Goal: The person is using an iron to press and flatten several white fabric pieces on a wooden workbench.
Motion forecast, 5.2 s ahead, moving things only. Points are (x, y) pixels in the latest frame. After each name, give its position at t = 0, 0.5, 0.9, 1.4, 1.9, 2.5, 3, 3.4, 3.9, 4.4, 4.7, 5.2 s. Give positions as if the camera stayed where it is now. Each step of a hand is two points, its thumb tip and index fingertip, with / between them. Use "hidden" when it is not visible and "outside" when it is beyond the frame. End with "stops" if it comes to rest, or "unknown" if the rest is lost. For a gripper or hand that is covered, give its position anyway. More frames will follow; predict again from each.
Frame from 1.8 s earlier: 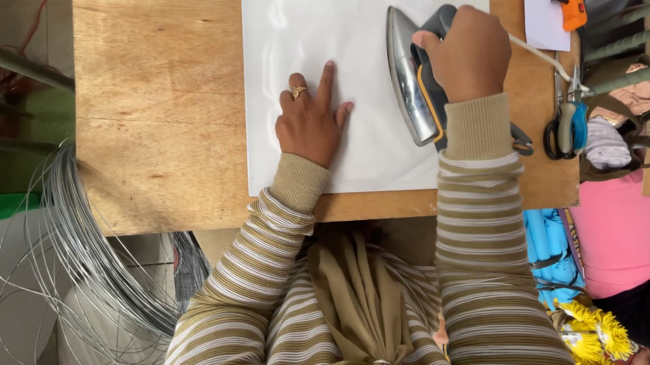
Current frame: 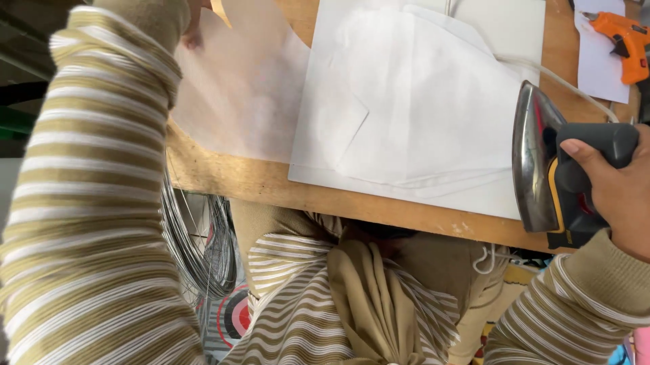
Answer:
gray and chrome electric iron: (564, 167) (552, 155) (546, 148) (545, 152) (547, 150) (542, 132) (440, 102) (430, 107) (428, 104) (427, 107) (425, 106) (418, 99)
white notched petal-shaped fabric piece: hidden hidden hidden (241, 56) (248, 57) (251, 94) (243, 93) (242, 94) (235, 84) (249, 84) (240, 91) (240, 91)
right hand: (571, 138)/(604, 139) (557, 132)/(582, 130) (554, 126)/(581, 130) (552, 129)/(583, 139) (556, 128)/(575, 126) (550, 106)/(593, 112) (420, 93)/(464, 83) (413, 106)/(452, 93) (405, 96)/(456, 84) (408, 104)/(448, 92) (403, 101)/(451, 85) (397, 87)/(444, 73)

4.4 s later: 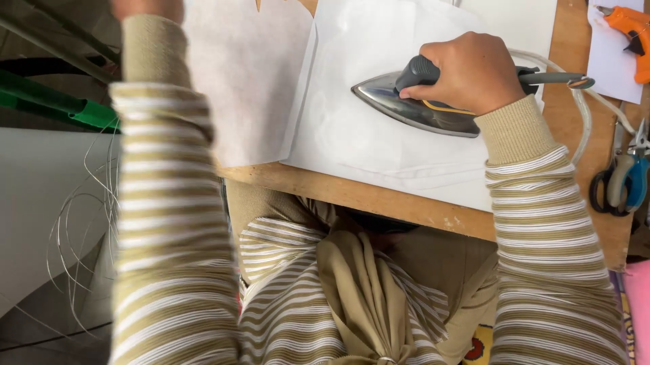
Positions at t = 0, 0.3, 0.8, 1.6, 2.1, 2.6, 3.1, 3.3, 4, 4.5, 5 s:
gray and chrome electric iron: (421, 96) (420, 96) (414, 88) (404, 69) (422, 77) (412, 43) (432, 44) (434, 51) (496, 88) (463, 80) (421, 55)
left hand: (207, 19)/(201, 3) (366, 159)/(379, 161) (401, 204)/(398, 155) (401, 202)/(398, 147) (398, 170)/(382, 135) (400, 177)/(382, 137) stops
right hand: (402, 93)/(443, 81) (398, 90)/(447, 74) (393, 76)/(441, 62) (384, 48)/(429, 43) (404, 60)/(450, 53) (393, 15)/(433, 5) (415, 14)/(457, 10) (420, 26)/(464, 20) (486, 66)/(548, 65) (448, 56)/(497, 57) (404, 34)/(455, 21)

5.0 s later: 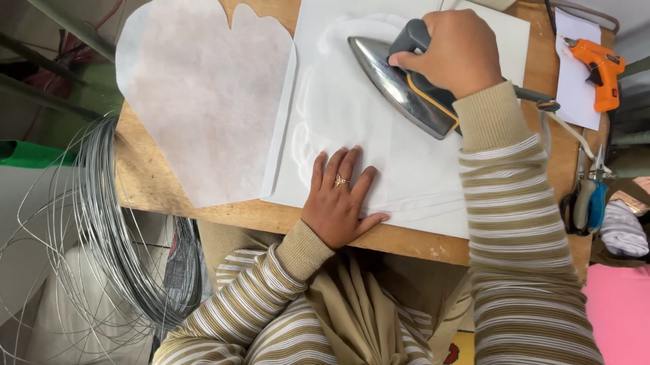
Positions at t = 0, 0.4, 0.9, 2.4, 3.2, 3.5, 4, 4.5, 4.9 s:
gray and chrome electric iron: (408, 83) (398, 95) (391, 94) (356, 114) (375, 157) (356, 159) (356, 169) (357, 181) (374, 192)
left hand: (394, 217)/(371, 171) (392, 213)/(368, 170) (353, 211)/(336, 194) (348, 209)/(334, 197) (328, 224)/(304, 218) (316, 243)/(289, 237) (294, 246)/(266, 236) (284, 239)/(257, 228) (283, 237)/(258, 224)
right hand: (391, 59)/(444, 52) (380, 67)/(420, 66) (373, 64)/(417, 65) (337, 92)/(380, 87) (367, 170)/(386, 146) (347, 166)/(366, 147) (347, 189)/(357, 161) (348, 201)/(360, 174) (363, 206)/(381, 187)

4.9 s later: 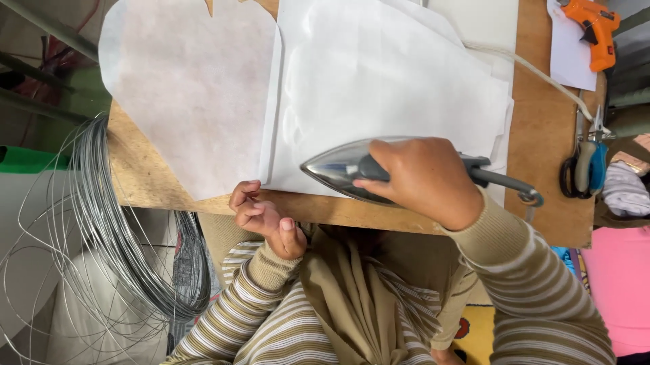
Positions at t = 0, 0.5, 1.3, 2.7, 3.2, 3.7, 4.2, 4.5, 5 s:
gray and chrome electric iron: (374, 170) (402, 92) (389, 94) (390, 96) (389, 96) (389, 96) (382, 87) (382, 81) (384, 106)
left hand: (287, 222)/(261, 211) (353, 193)/(337, 168) (351, 179)/(337, 164) (325, 170)/(330, 152) (322, 174)/(330, 153) (321, 175)/(330, 152) (327, 172)/(332, 152) (330, 168)/(332, 153) (337, 167)/(333, 155)
right hand: (364, 185)/(381, 164) (381, 72)/(432, 68) (369, 62)/(417, 69) (404, 102)/(421, 56) (403, 55)/(401, 31) (403, 101)/(419, 57) (375, 47)/(394, 29) (371, 46)/(394, 25) (381, 85)/(400, 61)

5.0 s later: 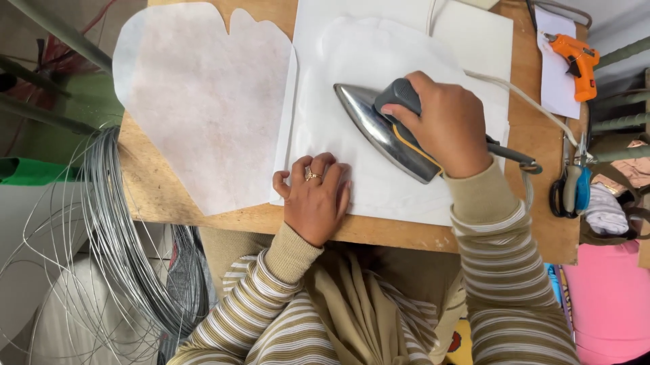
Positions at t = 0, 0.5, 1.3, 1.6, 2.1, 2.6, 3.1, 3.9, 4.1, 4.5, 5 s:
gray and chrome electric iron: (394, 128) (419, 103) (460, 122) (452, 110) (414, 69) (463, 116) (433, 122) (402, 143) (408, 151) (473, 168) (548, 227)
left hand: (345, 184)/(341, 172) (345, 181)/(339, 174) (412, 174)/(394, 125) (408, 176)/(391, 127) (407, 177)/(392, 148) (368, 170)/(359, 142) (348, 176)/(348, 167) (312, 170)/(308, 157) (322, 175)/(316, 162) (360, 207)/(365, 188) (346, 196)/(357, 182)
right hand: (391, 108)/(409, 87) (406, 71)/(442, 66) (453, 91)/(489, 87) (442, 78)/(478, 72) (401, 34)/(437, 30) (455, 85)/(502, 92) (420, 101)/(456, 87) (382, 134)/(423, 121) (393, 144)/(427, 130) (467, 146)/(492, 140) (569, 216)/(590, 227)

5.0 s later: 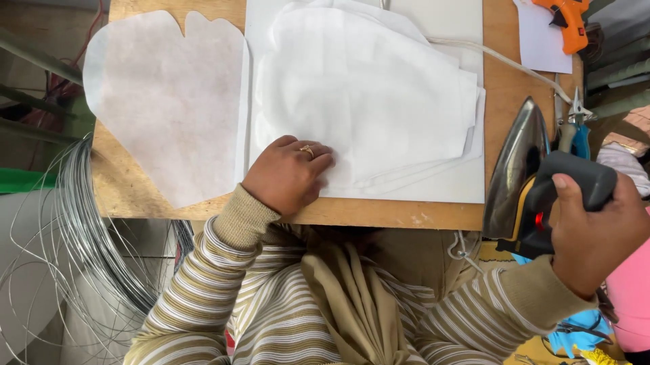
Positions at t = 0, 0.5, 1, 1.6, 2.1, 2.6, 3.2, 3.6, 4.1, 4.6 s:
gray and chrome electric iron: (536, 188) (547, 187) (545, 184) (566, 191) (580, 211) (544, 168) (392, 71) (390, 91) (369, 60) (412, 66)
white scalloped petal-shaped fabric piece: (361, 91) (367, 90) (388, 73) (527, 131) (423, 100) (382, 102) (354, 93) stops
left hand: (318, 176)/(328, 161) (321, 153)/(325, 152) (334, 86)/(319, 62) (542, 109)/(505, 115) outside (360, 10)/outside (330, 92)/(308, 64) (328, 91)/(307, 72) (326, 93)/(305, 75) (325, 93)/(307, 77)
right hand: (561, 174)/(586, 183) (575, 178)/(597, 182) (571, 176)/(594, 187) (603, 189)/(618, 189) (618, 213)/(648, 218) (566, 161)/(603, 149) (378, 38)/(418, 32) (378, 65)/(419, 61) (355, 27)/(391, 23) (402, 34)/(448, 34)

